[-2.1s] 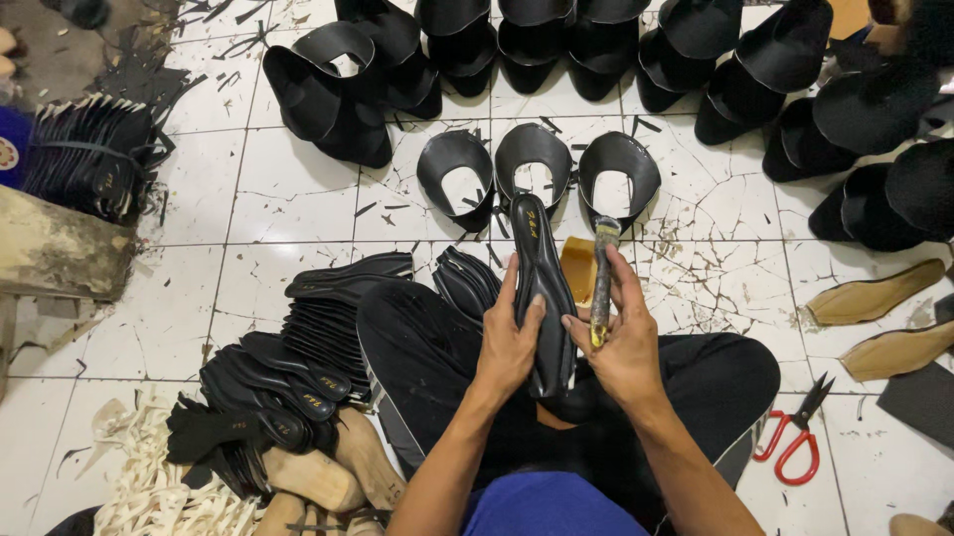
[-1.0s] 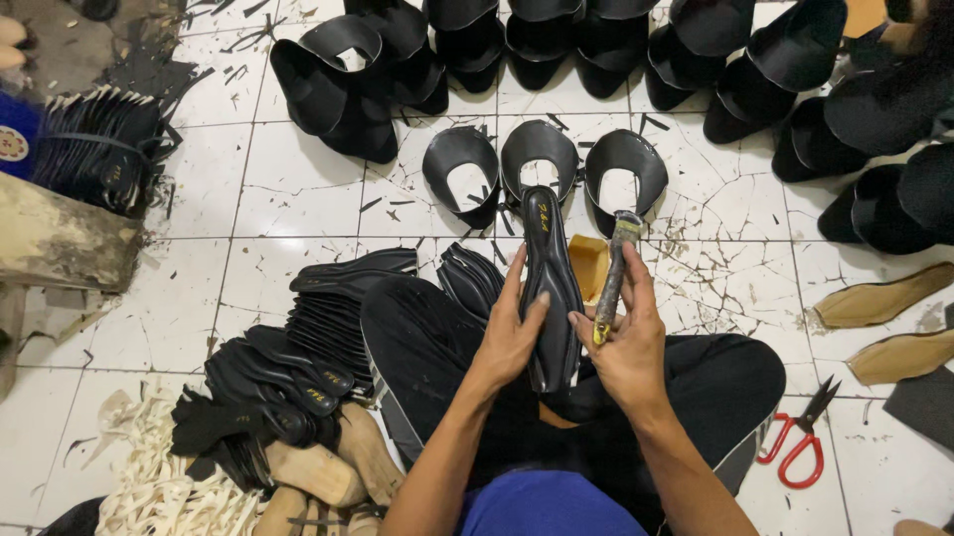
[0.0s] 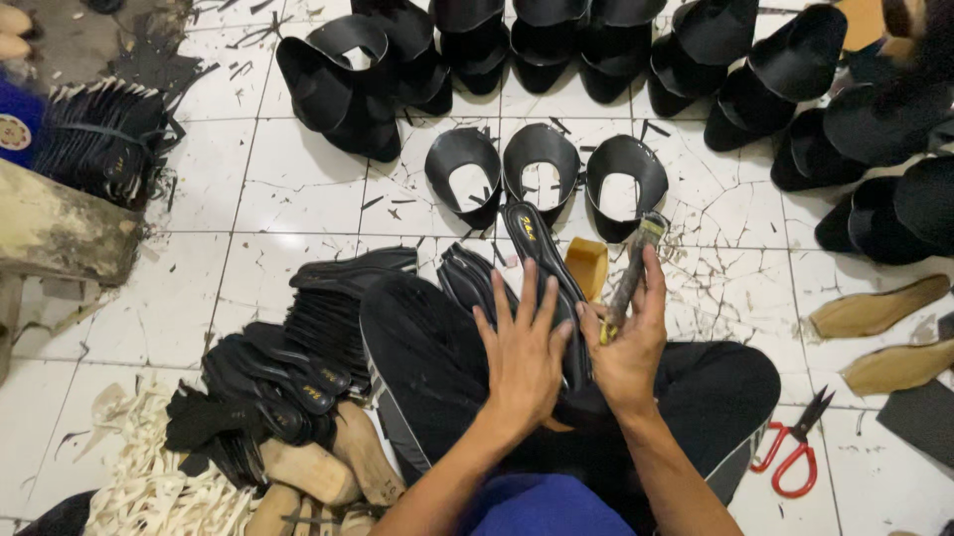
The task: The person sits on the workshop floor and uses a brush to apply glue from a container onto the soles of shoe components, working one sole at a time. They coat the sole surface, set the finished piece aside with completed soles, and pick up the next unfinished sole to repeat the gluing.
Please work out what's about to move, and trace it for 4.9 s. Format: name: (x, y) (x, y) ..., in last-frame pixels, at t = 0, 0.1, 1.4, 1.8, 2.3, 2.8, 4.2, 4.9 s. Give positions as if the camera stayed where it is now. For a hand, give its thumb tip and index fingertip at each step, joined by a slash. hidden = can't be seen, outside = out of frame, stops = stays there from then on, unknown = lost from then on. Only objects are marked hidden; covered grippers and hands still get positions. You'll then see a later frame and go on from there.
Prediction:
glue brush with yellow-tipped handle: (632, 277) (646, 273) (594, 313) (612, 267) (610, 269) (672, 258) (549, 441) (652, 272)
black insole with tan underside: (549, 290) (560, 280) (507, 346) (480, 338) (465, 336) (512, 333) (507, 306) (493, 289)
left hand: (571, 337)/(558, 291) (579, 347)/(570, 301) (495, 304)/(548, 296) (428, 339)/(465, 291) (429, 318)/(461, 280) (492, 311)/(510, 269) (495, 286)/(488, 241) (462, 255)/(507, 236)
right hand: (584, 303)/(651, 248) (590, 302)/(661, 250) (566, 346)/(596, 275) (599, 270)/(605, 258) (588, 283)/(592, 275) (631, 269)/(630, 261) (526, 423)/(521, 402) (614, 285)/(615, 276)

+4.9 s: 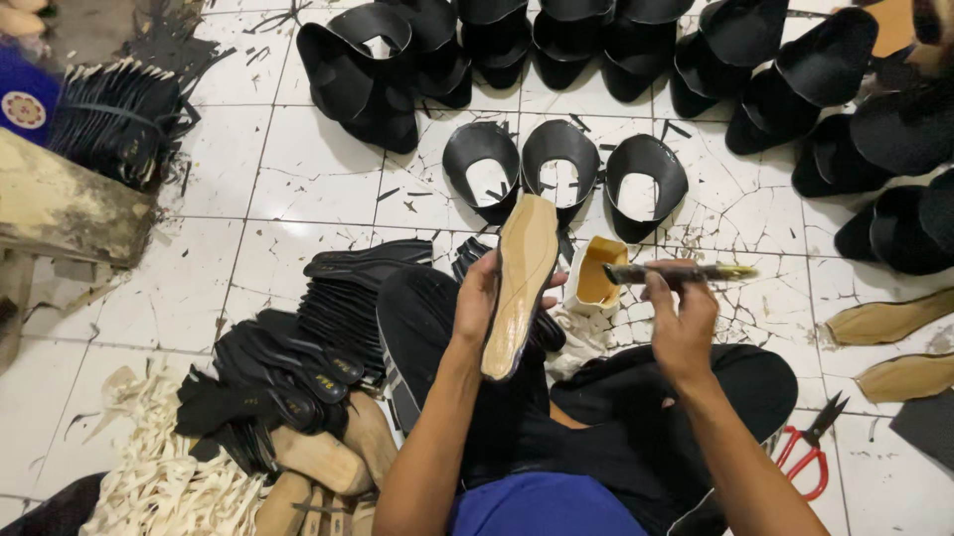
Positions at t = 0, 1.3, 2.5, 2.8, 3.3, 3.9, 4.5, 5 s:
glue brush with yellow-tipped handle: (680, 274) (659, 262) (572, 405) (657, 336) (800, 375) outside outside (625, 279)
black insole with tan underside: (519, 286) (550, 327) (528, 293) (602, 328) (698, 346) (920, 431) stops
black insole with tan underside: hidden hidden hidden hidden hidden (506, 293) (515, 289) (524, 319)
left hand: (489, 250)/(534, 233) (521, 299)/(569, 265) (502, 272)/(554, 248) (576, 305)/(603, 275) (558, 307)/(553, 283) (514, 282)/(474, 259) (505, 260)/(523, 247) (491, 284)/(546, 266)
right hand: (640, 286)/(641, 277) (620, 267)/(615, 258) (558, 403)/(555, 387) (662, 338)/(643, 328) (805, 381)/(784, 366) outside outside/(939, 381) (612, 285)/(617, 277)

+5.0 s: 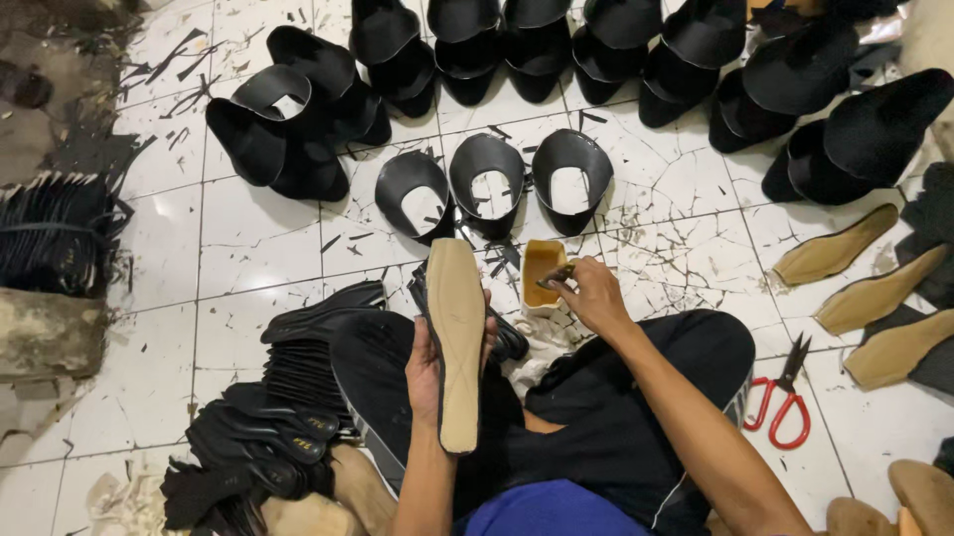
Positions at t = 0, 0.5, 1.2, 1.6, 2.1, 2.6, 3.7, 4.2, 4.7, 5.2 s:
glue brush with yellow-tipped handle: (563, 274) (573, 272) (582, 225) (531, 323) (523, 436) (599, 276) (565, 211) (506, 333) (527, 307) (555, 362)
black insole with tan underside: (456, 342) (464, 341) (518, 349) (508, 324) (475, 306) (462, 299) (503, 352) (498, 313) (495, 315) (472, 299)
left hand: (416, 317)/(466, 286) (415, 317)/(457, 290) (479, 319)/(503, 276) (451, 297)/(489, 267) (438, 296)/(439, 253) (397, 284)/(441, 248) (452, 346)/(486, 289) (432, 300)/(482, 270) (451, 302)/(490, 278) (430, 293)/(463, 264)
right hand: (553, 283)/(557, 273) (561, 288)/(569, 281) (549, 240)/(546, 232) (511, 341)/(506, 329) (503, 428)/(497, 416) (563, 291)/(562, 285) (536, 230)/(534, 221) (485, 351)/(482, 339) (496, 321)/(496, 313) (529, 383)/(519, 373)

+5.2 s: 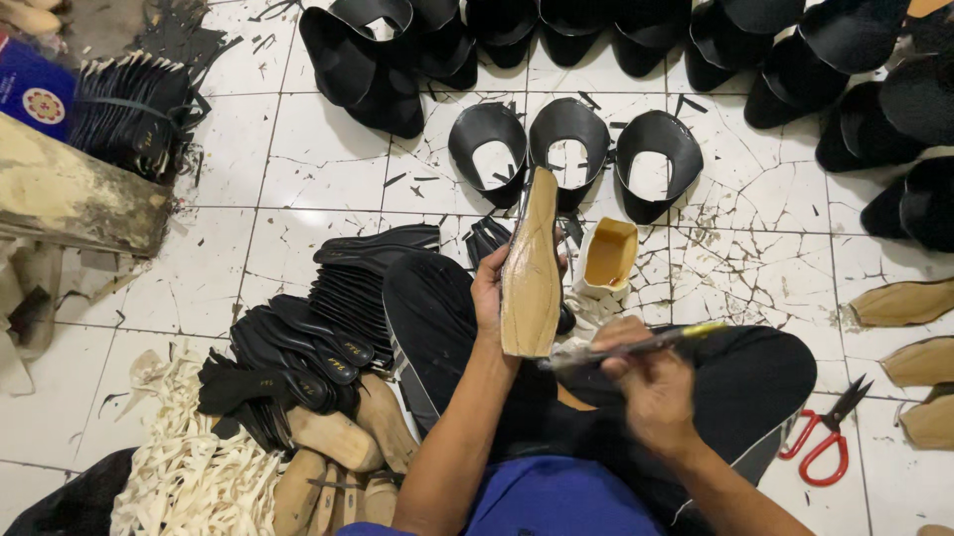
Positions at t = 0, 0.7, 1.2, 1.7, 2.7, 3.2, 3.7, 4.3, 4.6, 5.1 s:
glue brush with yellow-tipped handle: (634, 347) (871, 387) outside outside (636, 257) (699, 220) (620, 306) (637, 332) (615, 367) (618, 258)
black insole with tan underside: (532, 268) (781, 369) outside (946, 483) stops
black insole with tan underside: hidden (514, 274) (508, 277) (501, 276) (514, 319) (571, 333) (564, 304) (533, 274) (523, 261) (484, 308)
left hand: (506, 250)/(545, 227) (534, 268)/(497, 240) (515, 265)/(474, 241) (496, 245)/(504, 232) (483, 286)/(526, 268) (556, 297)/(577, 263) (522, 259)/(572, 236) (516, 258)/(528, 217) (500, 244)/(529, 218) (428, 276)/(487, 240)
right hand: (600, 361)/(591, 349) (870, 389)/(849, 374) outside outside (622, 268)/(628, 259) (664, 229)/(662, 218) (591, 319)/(592, 305) (590, 346)/(588, 331) (595, 362)/(594, 351) (604, 264)/(608, 258)

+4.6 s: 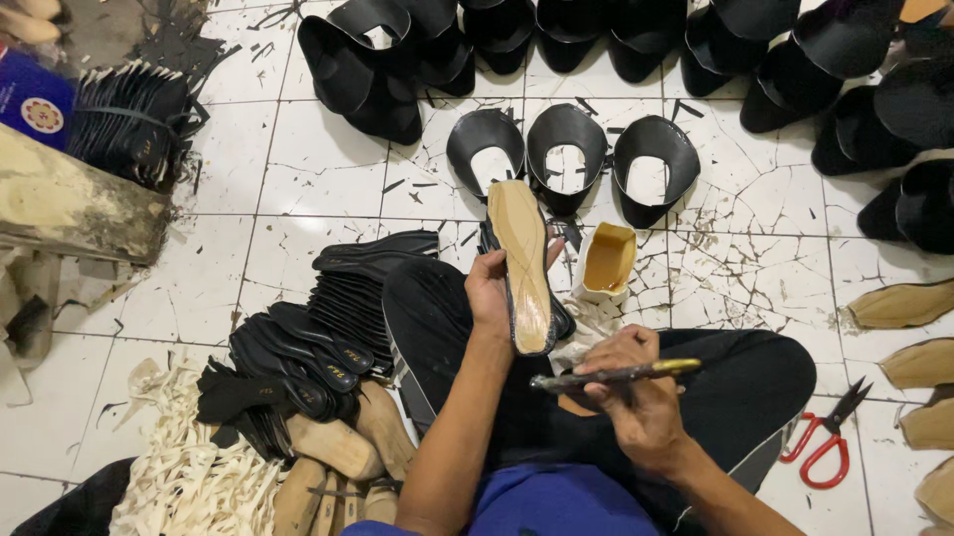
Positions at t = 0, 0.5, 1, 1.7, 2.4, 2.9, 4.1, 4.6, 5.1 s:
glue brush with yellow-tipped handle: (616, 375) (617, 263) (690, 234) (602, 312) (621, 292) (599, 318) outside outside outside
black insole with tan underside: (522, 268) (484, 316) (545, 323) (555, 303) (561, 308) (552, 302) outside outside outside
black insole with tan underside: hidden hidden hidden hidden hidden hidden (533, 288) (513, 283) (515, 280)
left hand: (499, 251)/(527, 225) (427, 285)/(486, 248) (521, 309)/(550, 264) (507, 270)/(561, 240) (534, 286)/(568, 248) (525, 282)/(564, 248) (521, 271)/(517, 246) (531, 275)/(495, 248) (530, 281)/(482, 249)
right hand: (596, 370)/(594, 359) (603, 270)/(607, 264) (656, 247)/(652, 238) (577, 329)/(573, 318) (592, 298)/(592, 289) (587, 309)/(587, 291) outside outside outside

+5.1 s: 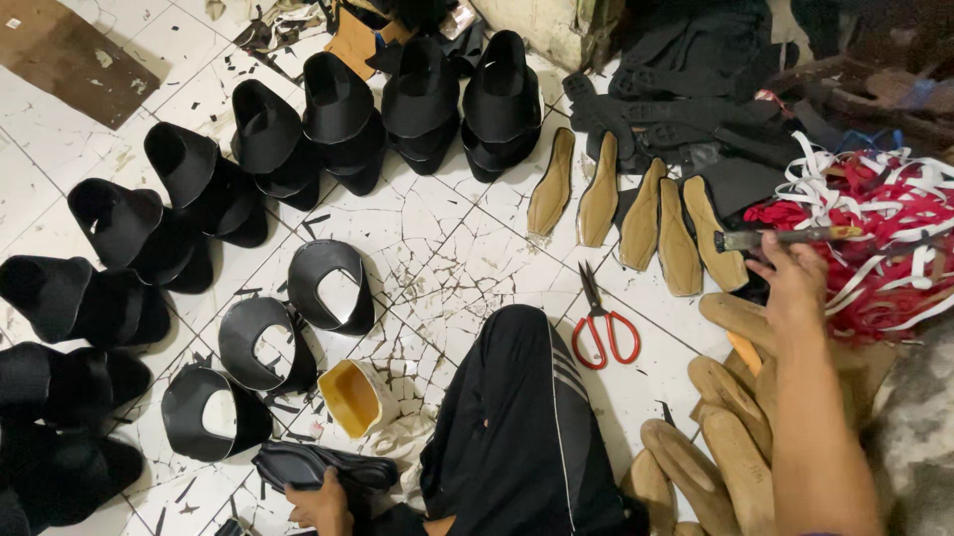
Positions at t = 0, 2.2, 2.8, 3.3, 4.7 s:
glue brush with yellow-tipped handle: (787, 237) (685, 209) (825, 185) (703, 204) (352, 360)
black insole with tan underside: (678, 238) (670, 203) (775, 207) (691, 205) (599, 338)
black insole with tan underside: (714, 234) (726, 246) (816, 207) (799, 232) hidden
black insole with tan underside: (324, 467) hidden hidden hidden (283, 518)
left hand: (333, 456)/(270, 481) (304, 473)/(281, 477) unknown
right hand: (768, 224)/(765, 230) (644, 247)/(699, 182) (730, 227)/(851, 167) (646, 235)/(728, 178) (342, 379)/(340, 369)

